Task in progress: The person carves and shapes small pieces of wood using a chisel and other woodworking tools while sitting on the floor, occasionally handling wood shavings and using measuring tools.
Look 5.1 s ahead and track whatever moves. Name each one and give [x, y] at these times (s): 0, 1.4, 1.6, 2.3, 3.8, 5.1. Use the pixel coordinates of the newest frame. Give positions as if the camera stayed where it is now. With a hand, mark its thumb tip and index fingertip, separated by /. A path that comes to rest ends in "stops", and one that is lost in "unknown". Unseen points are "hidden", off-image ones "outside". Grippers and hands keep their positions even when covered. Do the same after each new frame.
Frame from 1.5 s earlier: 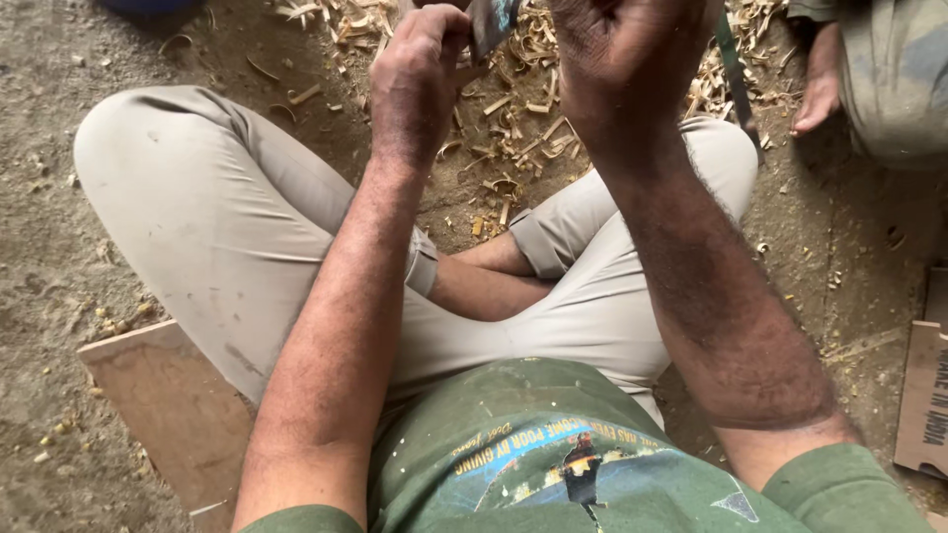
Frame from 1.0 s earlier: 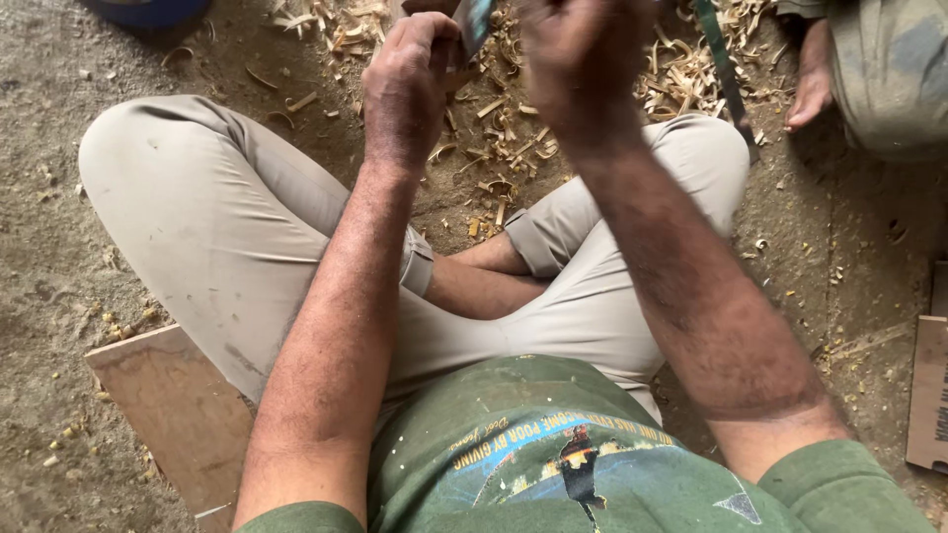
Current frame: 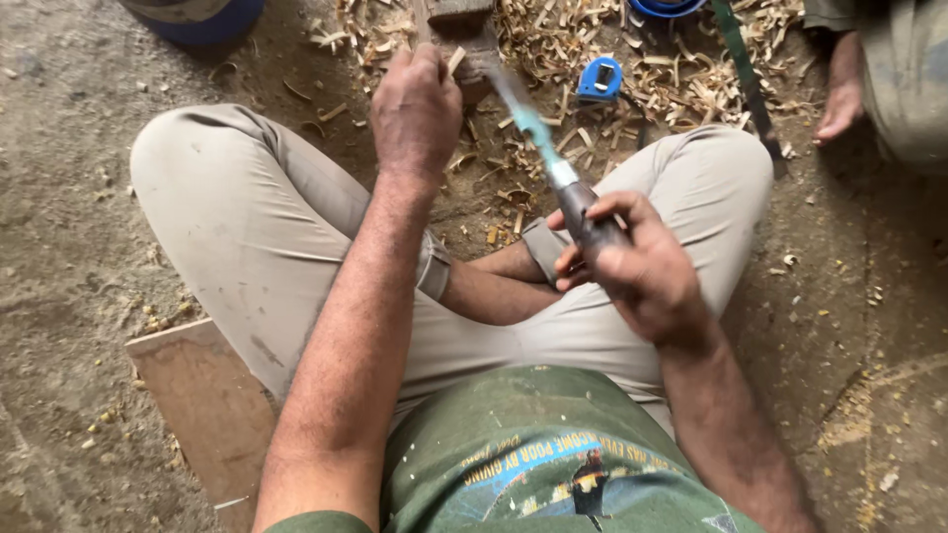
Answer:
wide chisel with teal neck and dark handle: [548, 152] [510, 187] [508, 186] [509, 186] [468, 102] [565, 153]
small pale wooden stick: [455, 61] [466, 53] [466, 53] [466, 53] hidden [541, 202]
left hand: [439, 69]/[436, 67] [484, 92]/[475, 112] [483, 91]/[474, 112] [483, 91]/[474, 112] [473, 96]/[479, 127] [547, 182]/[535, 171]
right hand: [610, 253]/[592, 196] [538, 239]/[528, 214] [537, 237]/[527, 213] [538, 236]/[528, 212] [495, 191]/[492, 165] [541, 218]/[536, 209]

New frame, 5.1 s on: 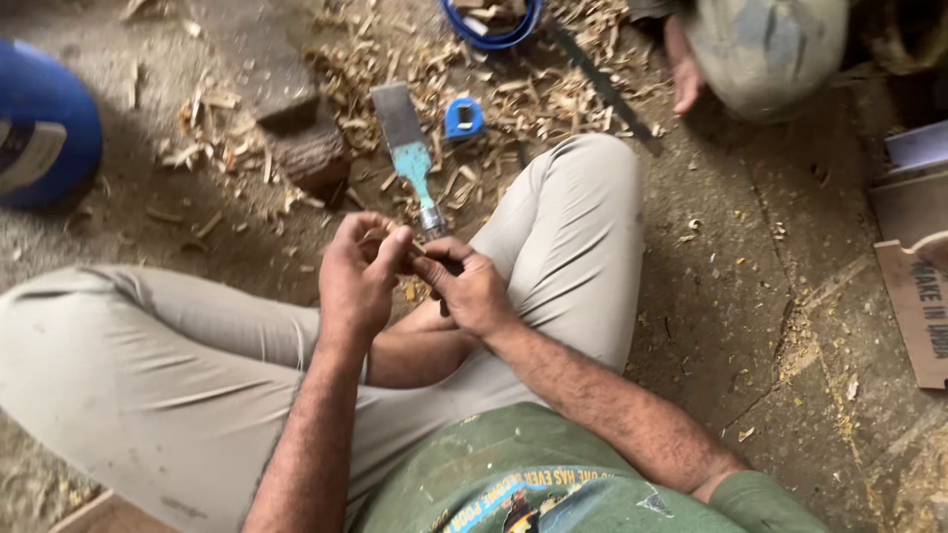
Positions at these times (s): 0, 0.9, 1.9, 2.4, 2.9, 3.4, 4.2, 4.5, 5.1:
wide chisel with teal neck and dark handle: [422, 194] [434, 197] [411, 199] [412, 194] [410, 193] [382, 242] [373, 251] [375, 251] [349, 213]
small pale wooden stick: [413, 249] [418, 250] [394, 236] [280, 146] stops
left hand: [405, 231]/[393, 224] [400, 240]/[394, 239] [403, 244]/[410, 240] [289, 157]/[284, 161] [285, 129]/[280, 136] [314, 167]/[320, 189] [319, 177]/[327, 185] [321, 176]/[327, 184] [324, 184]/[343, 198]
right hand: [420, 263]/[417, 254] [436, 262]/[426, 262] [423, 242]/[409, 253] [410, 254]/[413, 234] [412, 247]/[423, 209] [417, 291]/[409, 251] [412, 302]/[403, 264] [410, 298]/[400, 262] [395, 292]/[383, 251]

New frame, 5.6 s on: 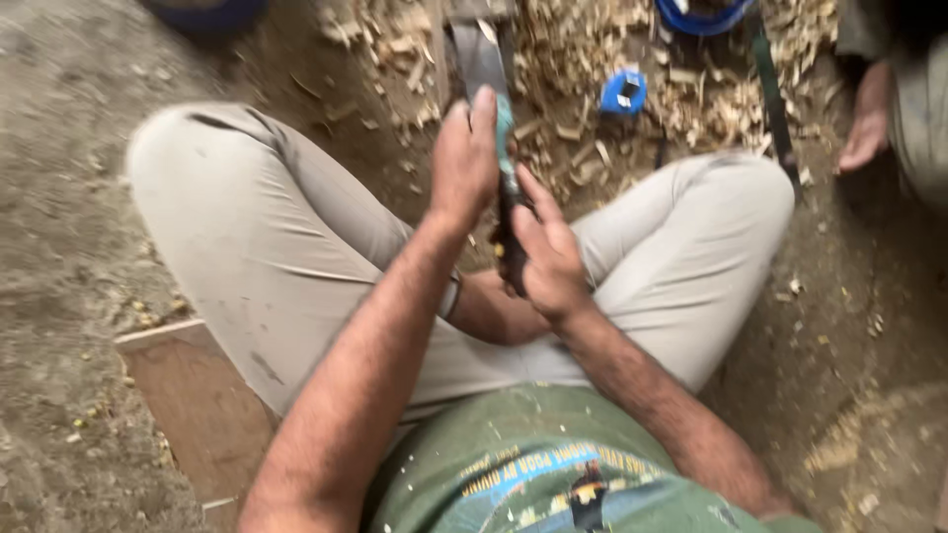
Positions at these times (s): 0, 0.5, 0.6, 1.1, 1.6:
wide chisel with teal neck and dark handle: [505, 155] [537, 205] [520, 212] [512, 206] [518, 201]
left hand: [486, 88]/[496, 118] [516, 135]/[511, 148] [514, 138]/[505, 145] [457, 113]/[460, 127] [509, 132]/[515, 163]
right hand: [525, 206]/[519, 163] [560, 258]/[559, 215] [549, 273]/[546, 229] [535, 272]/[529, 227] [539, 257]/[535, 217]

